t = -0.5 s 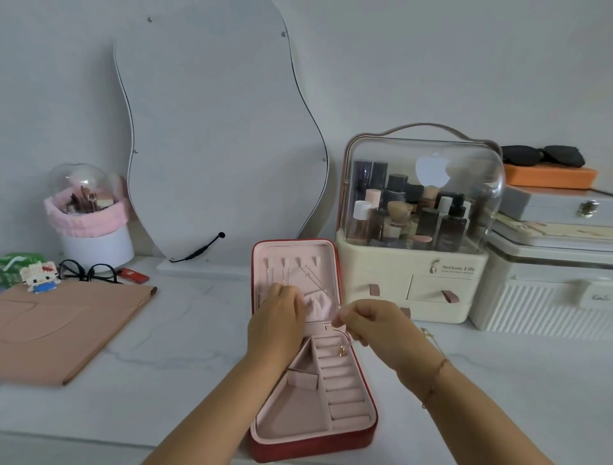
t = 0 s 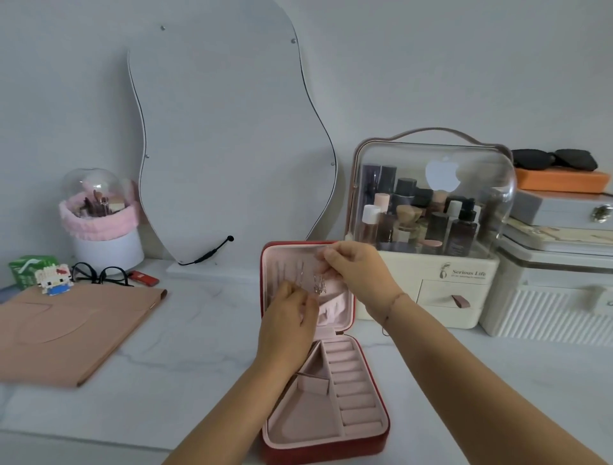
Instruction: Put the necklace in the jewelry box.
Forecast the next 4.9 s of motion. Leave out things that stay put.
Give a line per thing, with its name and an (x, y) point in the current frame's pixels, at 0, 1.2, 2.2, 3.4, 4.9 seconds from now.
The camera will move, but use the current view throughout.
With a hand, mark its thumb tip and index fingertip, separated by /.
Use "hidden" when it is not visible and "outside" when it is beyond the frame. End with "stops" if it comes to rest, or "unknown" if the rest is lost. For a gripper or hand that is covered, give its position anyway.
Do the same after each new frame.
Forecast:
gold chain necklace with small pendant: hidden (487, 410) (402, 293) (325, 317) (325, 270)
left hand: (308, 293)/(311, 307) (320, 294)/(317, 310) (374, 238)/(376, 245) (312, 264)/(313, 274) (308, 293)/(317, 309)
right hand: (328, 251)/(317, 259) (457, 341)/(457, 350) (378, 233)/(370, 234) (340, 260)/(343, 268) (347, 244)/(337, 253)

